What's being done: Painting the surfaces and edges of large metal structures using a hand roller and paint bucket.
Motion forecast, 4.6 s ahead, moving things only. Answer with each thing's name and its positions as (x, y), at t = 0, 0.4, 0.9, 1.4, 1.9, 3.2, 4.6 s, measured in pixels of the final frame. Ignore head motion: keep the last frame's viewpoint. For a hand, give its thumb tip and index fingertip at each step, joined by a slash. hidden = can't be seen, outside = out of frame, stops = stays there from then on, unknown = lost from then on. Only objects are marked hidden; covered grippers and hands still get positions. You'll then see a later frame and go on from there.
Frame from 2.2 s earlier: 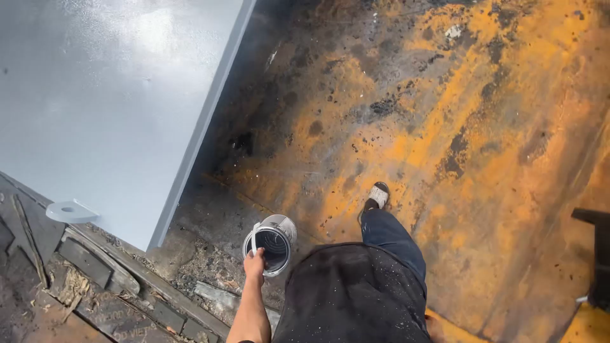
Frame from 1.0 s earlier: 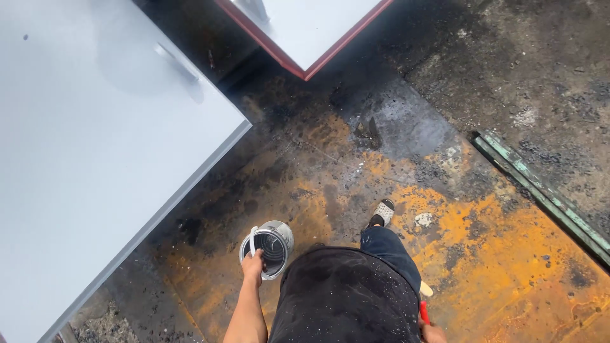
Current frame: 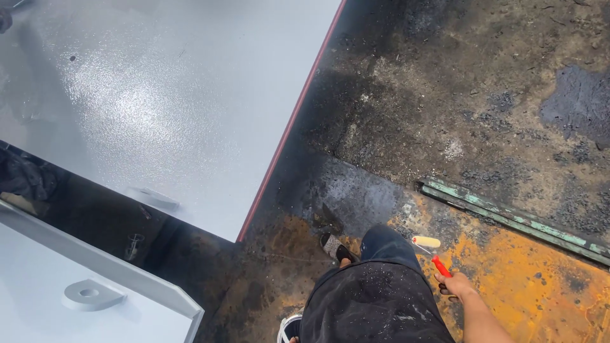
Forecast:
metal paint can with white handle: (289, 330) (291, 304) (313, 299) (319, 292) stops
small paint roller with red handle: (435, 257) (415, 195) (407, 174) (394, 152) (386, 151) (384, 158) (374, 160)
left hand: (278, 318)/(282, 319) (289, 307)/(293, 308) (310, 297)/(313, 300) (319, 293)/(322, 293) stops
right hand: (434, 276)/(441, 282) (417, 212)/(423, 215) (414, 188)/(420, 190) (403, 164)/(409, 164) (396, 162)/(402, 159) (395, 169)/(401, 168) (385, 169)/(392, 164)

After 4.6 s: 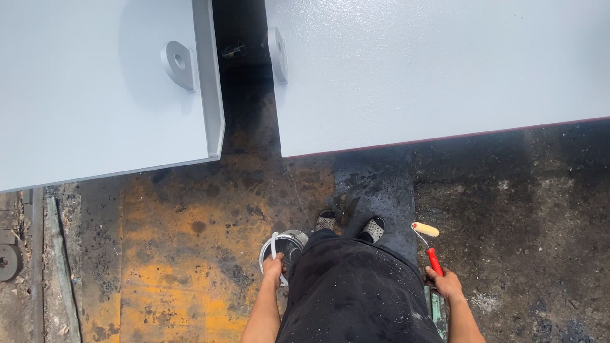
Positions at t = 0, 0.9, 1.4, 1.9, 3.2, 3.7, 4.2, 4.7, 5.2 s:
metal paint can with white handle: (282, 253) (283, 252) (282, 253) (283, 255) (287, 255) (289, 257) (292, 267) (277, 267) (259, 248)
small paint roller with red handle: (430, 249) (426, 250) (425, 250) (423, 252) (424, 251) (426, 251) (426, 250) (412, 237) (391, 217)
left hand: (282, 253)/(283, 255) (283, 252)/(284, 254) (282, 252)/(282, 254) (283, 252)/(284, 255) (288, 255)/(289, 256) (290, 257)/(291, 258) (292, 267)/(293, 271) (276, 265)/(276, 268) (255, 250)/(257, 253)
right hand: (426, 267)/(435, 268) (422, 268)/(427, 271) (421, 269)/(430, 270) (421, 270)/(431, 270) (423, 270)/(432, 271) (425, 269)/(433, 271) (426, 268)/(434, 270) (410, 254)/(420, 259) (387, 234)/(398, 237)

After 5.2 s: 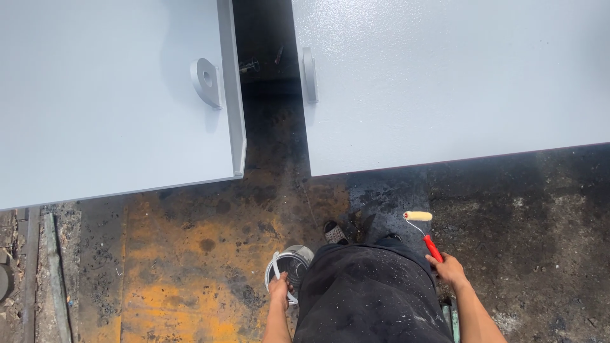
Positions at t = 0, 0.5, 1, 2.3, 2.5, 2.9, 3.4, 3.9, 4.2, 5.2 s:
metal paint can with white handle: (289, 270) (283, 273) (279, 276) hidden hidden outside outside outside outside hidden
small paint roller with red handle: (426, 236) (422, 259) (417, 274) (366, 264) (332, 267) (246, 236) (74, 257) outside outside outside
left hand: (285, 272)/(287, 275) (281, 271)/(282, 275) (274, 275)/(275, 279) unknown
right hand: (425, 255)/(434, 257) (424, 279)/(430, 278) (413, 296)/(426, 289) (368, 286)/(378, 287) (334, 284)/(346, 281) (251, 252)/(265, 246) (80, 255)/(98, 246) outside outside outside

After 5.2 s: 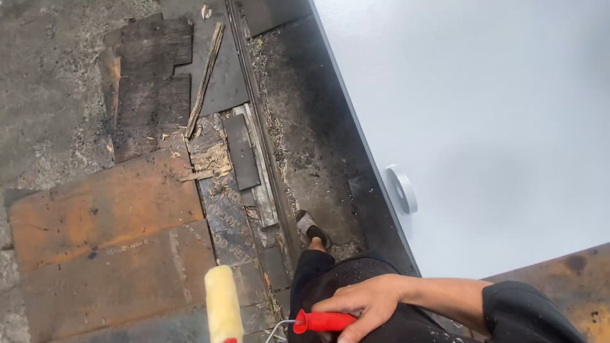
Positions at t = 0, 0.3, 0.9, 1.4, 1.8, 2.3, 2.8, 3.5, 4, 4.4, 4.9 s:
metal paint can with white handle: hidden hidden hidden (508, 210) outside outside outside outside outside outside outside
small paint roller with red handle: (297, 322) (235, 235) (422, 216) outside outside outside outside outside outside outside outside
right hand: outside/(328, 338) (274, 264)/(266, 255) (392, 254)/(382, 241) outside outside outside outside outside outside outside outside

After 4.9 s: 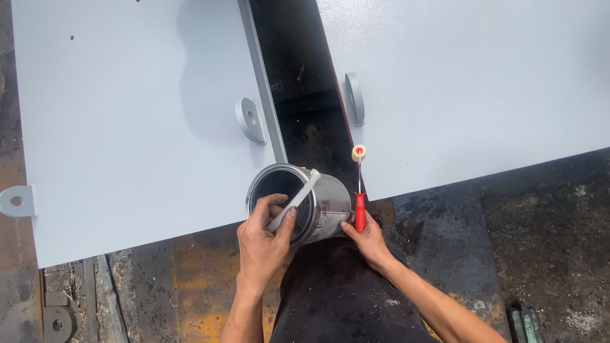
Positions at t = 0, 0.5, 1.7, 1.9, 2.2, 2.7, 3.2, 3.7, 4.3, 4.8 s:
metal paint can with white handle: (297, 204) (295, 205) (303, 208) (302, 210) (305, 211) (307, 207) (327, 205) (362, 157) (413, 149) (449, 159)
small paint roller with red handle: (360, 193) (365, 185) (381, 175) (388, 179) (397, 184) (405, 184) (411, 192) (415, 184) hidden hidden
left hand: (294, 208)/(286, 196) (277, 200)/(269, 189) (301, 203)/(298, 198) (301, 204)/(298, 199) (305, 207)/(303, 201) (307, 204)/(303, 193) (361, 227)/(352, 205) (382, 217)/(387, 202) (392, 242)/(398, 243) (366, 236)/(351, 229)
right hand: (344, 222)/(347, 212) (352, 215)/(354, 199) (357, 212)/(362, 205) (363, 213)/(368, 207) (369, 216)/(377, 215) (382, 213)/(388, 212) (392, 220)/(390, 212) (386, 213)/(389, 207) (405, 195)/(391, 191) (416, 196)/(404, 189)

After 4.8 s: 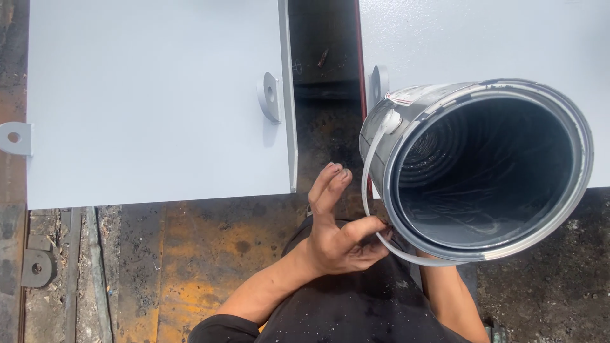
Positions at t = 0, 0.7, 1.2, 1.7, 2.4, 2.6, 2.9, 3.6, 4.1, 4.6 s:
metal paint can with white handle: (475, 170) (411, 179) (389, 176) (384, 110) (403, 63) (406, 70) (396, 77) (389, 84) (374, 93) (342, 65)
small paint roller with red handle: hidden (506, 187) (466, 166) (457, 133) (481, 76) (487, 78) (470, 79) (455, 75) (441, 81) (431, 122)
left hand: (391, 233)/(380, 224) (342, 187)/(336, 160) (333, 181)/(332, 178) (328, 103)/(323, 96) (329, 53)/(331, 40) (332, 63)/(333, 49) (330, 78)/(329, 65) (327, 84)/(321, 77) (318, 92)/(314, 85) (297, 88)/(291, 81)
right hand: (425, 201)/(413, 192) (433, 191)/(418, 179) (421, 193)/(409, 181) (409, 156)/(412, 145) (403, 127)/(404, 120) (406, 132)/(406, 127) (401, 132)/(400, 125) (391, 138)/(389, 130) (387, 144)/(381, 141) (401, 137)/(394, 133)

